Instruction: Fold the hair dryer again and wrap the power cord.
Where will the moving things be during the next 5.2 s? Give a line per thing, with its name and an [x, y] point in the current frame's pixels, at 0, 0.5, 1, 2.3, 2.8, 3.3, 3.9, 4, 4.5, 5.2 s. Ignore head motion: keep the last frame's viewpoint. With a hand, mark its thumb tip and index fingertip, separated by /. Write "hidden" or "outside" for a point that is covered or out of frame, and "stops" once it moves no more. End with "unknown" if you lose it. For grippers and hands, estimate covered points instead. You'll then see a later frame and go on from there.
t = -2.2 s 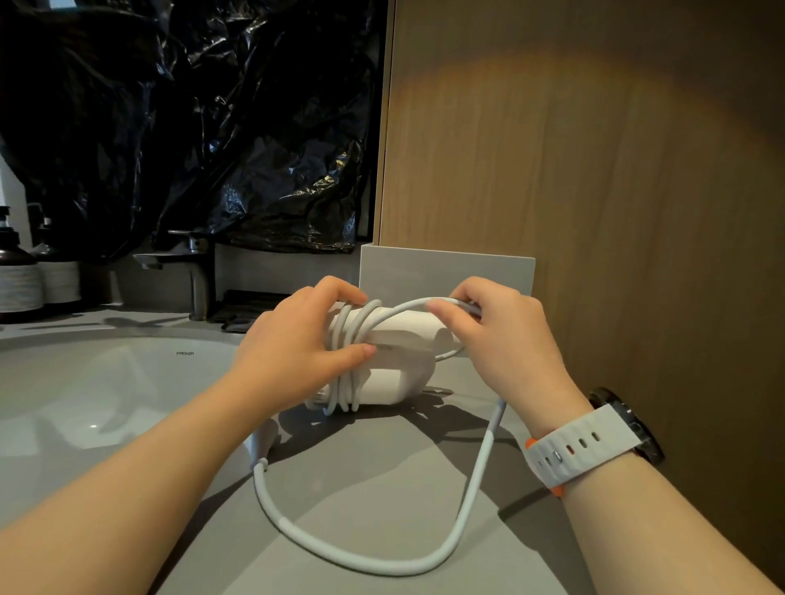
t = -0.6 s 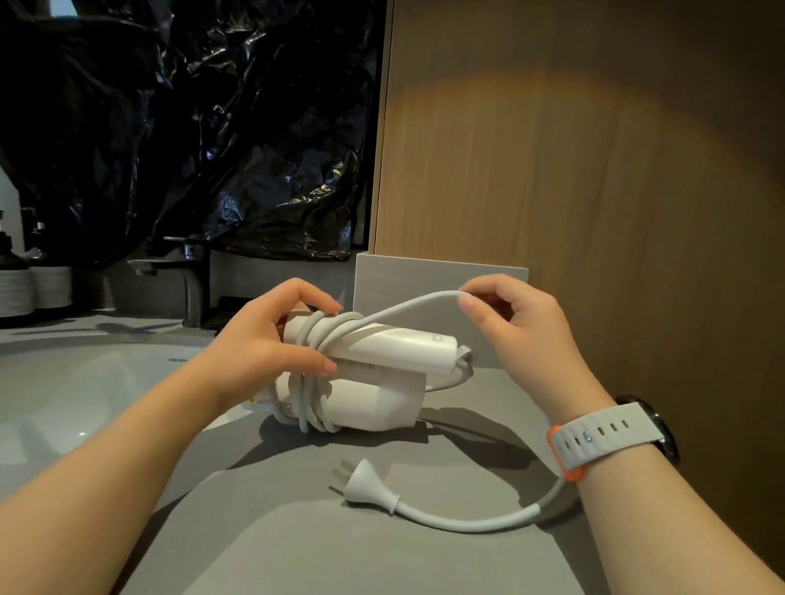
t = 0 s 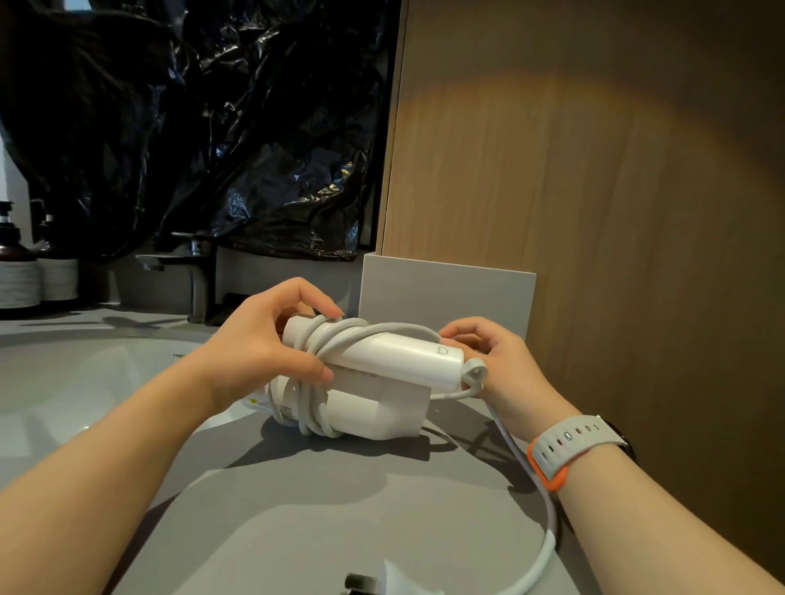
white hair dryer with cord: [356, 380] [352, 340] [334, 330] [349, 354] [373, 361] [386, 373] [384, 369] [386, 369] [387, 386] [426, 415]
left hand: [333, 390]/[342, 321] [321, 328]/[325, 288] [301, 297]/[304, 290] [351, 322]/[328, 288] [377, 346]/[363, 301] [400, 401]/[397, 320] [390, 378]/[388, 317] [390, 377]/[386, 319] [364, 411]/[374, 336] [439, 406]/[442, 393]
right hand: [441, 344]/[435, 336] [430, 356]/[418, 370] [401, 352]/[387, 358] [392, 430]/[383, 422] [403, 308]/[415, 345] [413, 303]/[410, 317] [470, 259]/[456, 290] [505, 254]/[504, 282] [480, 286]/[475, 307] [447, 329]/[448, 360]

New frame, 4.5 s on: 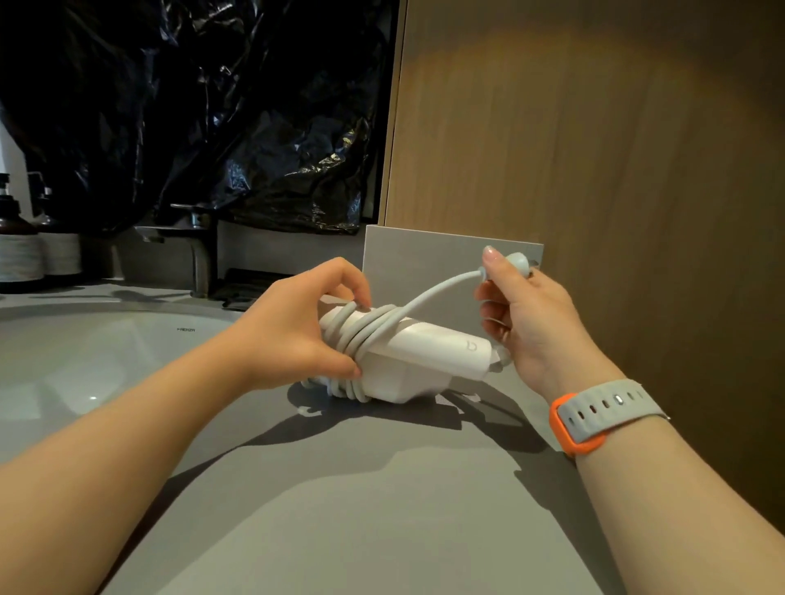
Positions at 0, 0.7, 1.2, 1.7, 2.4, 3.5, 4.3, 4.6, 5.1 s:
white hair dryer with cord: [386, 353] [427, 382] [417, 385] [414, 387] [397, 383] stops
left hand: [364, 377]/[373, 301] [439, 370]/[442, 358] [431, 328]/[395, 298] [426, 361]/[406, 312] [448, 329]/[431, 330] [482, 347]/[449, 343] [486, 375]/[454, 378] [472, 353]/[448, 368] [473, 371]/[449, 382]
right hand: [483, 251]/[477, 273] [449, 297]/[450, 329] [417, 300]/[424, 302] [429, 298]/[433, 330] [458, 307]/[439, 324] [449, 325]/[467, 345] [452, 319]/[478, 344] [475, 338]/[467, 352] [469, 346]/[464, 364]

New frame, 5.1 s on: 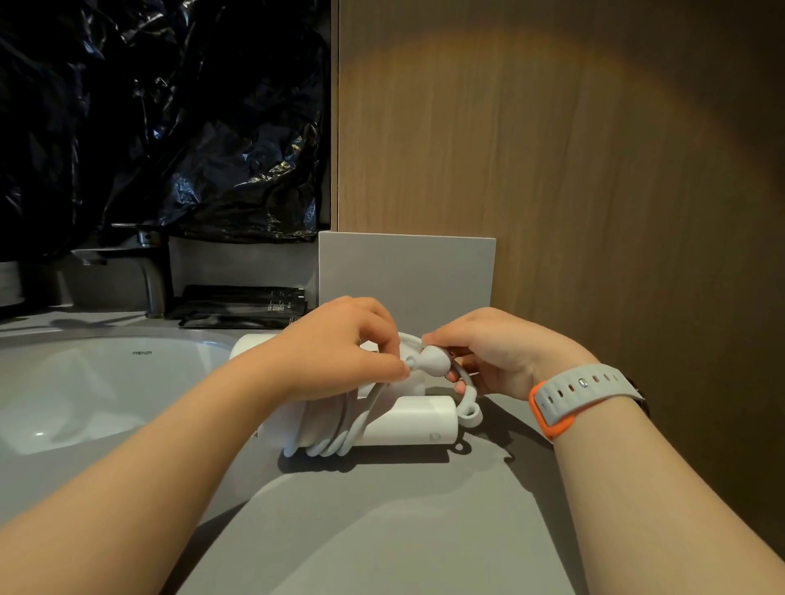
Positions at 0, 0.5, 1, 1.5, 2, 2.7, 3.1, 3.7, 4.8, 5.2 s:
white hair dryer with cord: [350, 395] [351, 395] [349, 396] [351, 396] [352, 398] [353, 395] [354, 392] [357, 391] [370, 351] [374, 354]
left hand: [420, 371]/[394, 385] [387, 367]/[374, 383] [400, 370]/[439, 351] [400, 373]/[443, 368] [415, 392]/[448, 371] [444, 389]/[416, 378] [429, 410]/[421, 384] [434, 422]/[411, 387] [410, 390]/[406, 337] [410, 399]/[413, 342]
right hand: [420, 345]/[418, 364] [405, 347]/[400, 363] [414, 340]/[406, 359] [428, 359]/[420, 371] [439, 385]/[428, 379] [442, 366]/[429, 384] [443, 356]/[425, 357] [438, 359]/[435, 332] [468, 328]/[468, 330] [463, 348]/[459, 350]

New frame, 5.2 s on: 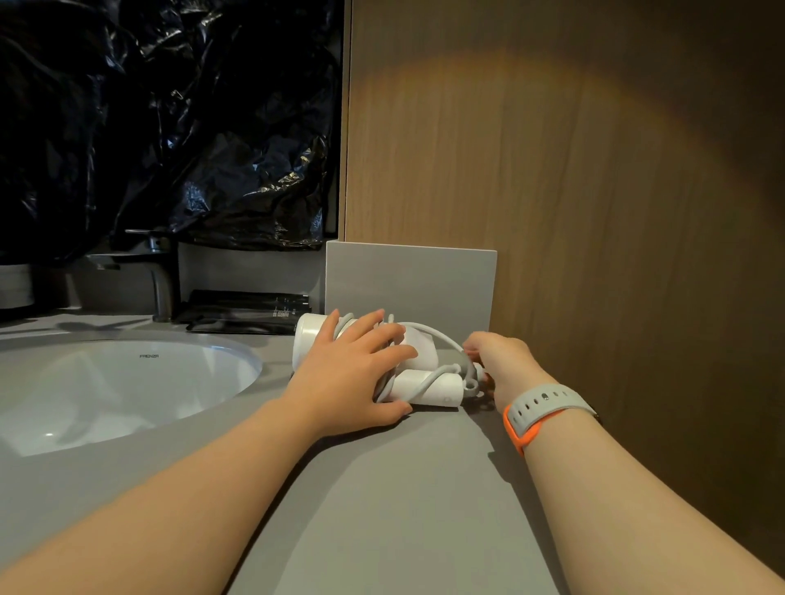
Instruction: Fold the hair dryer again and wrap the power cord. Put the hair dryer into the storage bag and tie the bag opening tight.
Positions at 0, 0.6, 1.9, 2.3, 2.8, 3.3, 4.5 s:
left hand: [414, 405]/[418, 350] [411, 401]/[412, 336] outside outside outside outside outside
right hand: [465, 356]/[461, 358] [455, 339]/[448, 333] outside outside outside outside outside

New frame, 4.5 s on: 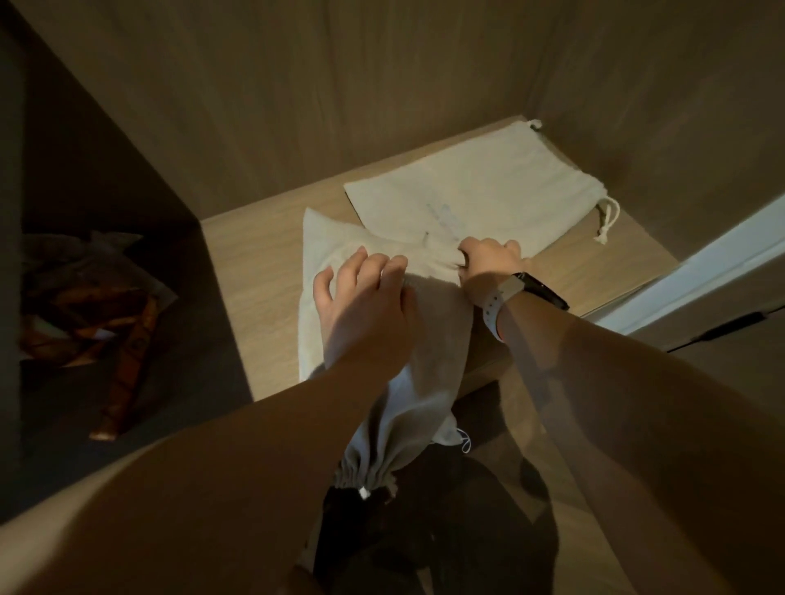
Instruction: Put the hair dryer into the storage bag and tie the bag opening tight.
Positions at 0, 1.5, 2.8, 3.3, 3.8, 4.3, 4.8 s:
beige drawstring storage bag: [390, 343] hidden hidden hidden hidden outside outside

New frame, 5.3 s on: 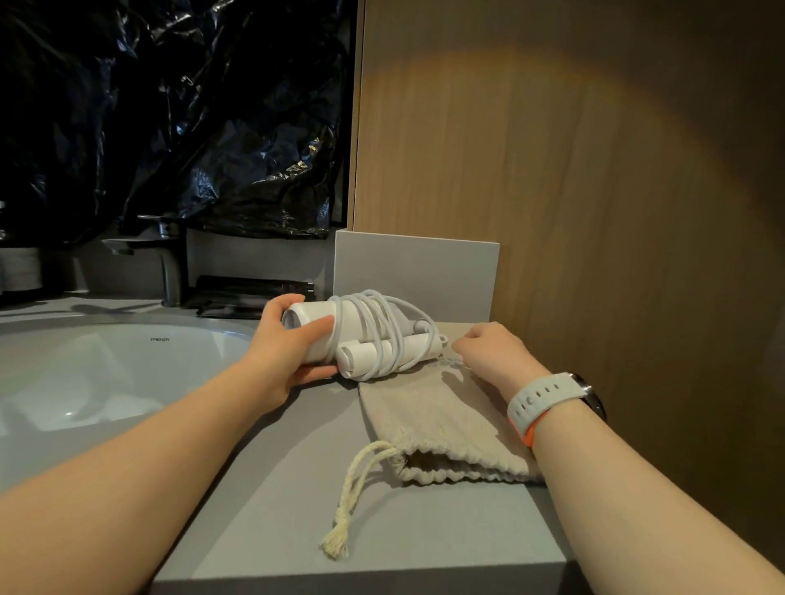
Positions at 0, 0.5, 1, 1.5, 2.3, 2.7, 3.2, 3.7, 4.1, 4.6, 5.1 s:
white hair dryer with cord: [362, 335] [374, 352] [374, 352] [374, 352] [374, 352] [374, 352] [374, 352] [353, 331] [336, 281] [430, 336] [438, 336]
beige drawstring storage bag: [444, 407] [488, 441] [506, 473] [530, 496] [488, 477] [472, 463] [433, 401] [428, 404] [434, 422] stops
left hand: [331, 320]/[310, 298] [399, 317]/[390, 313] [393, 435]/[420, 444] [395, 443]/[424, 392] [346, 422]/[383, 382] [379, 419]/[396, 363] [371, 338]/[384, 324] [339, 326]/[302, 302] [307, 284]/[279, 267] [370, 340]/[355, 284] [393, 330]/[348, 278]
right hand: [459, 340]/[454, 351] [434, 443]/[449, 461] [476, 431]/[456, 440] [554, 443]/[543, 472] [523, 467]/[505, 376] [480, 422]/[463, 367] [437, 403]/[433, 389] [434, 395]/[429, 383] [439, 348]/[442, 340] [497, 313]/[502, 298] [503, 331]/[517, 307]

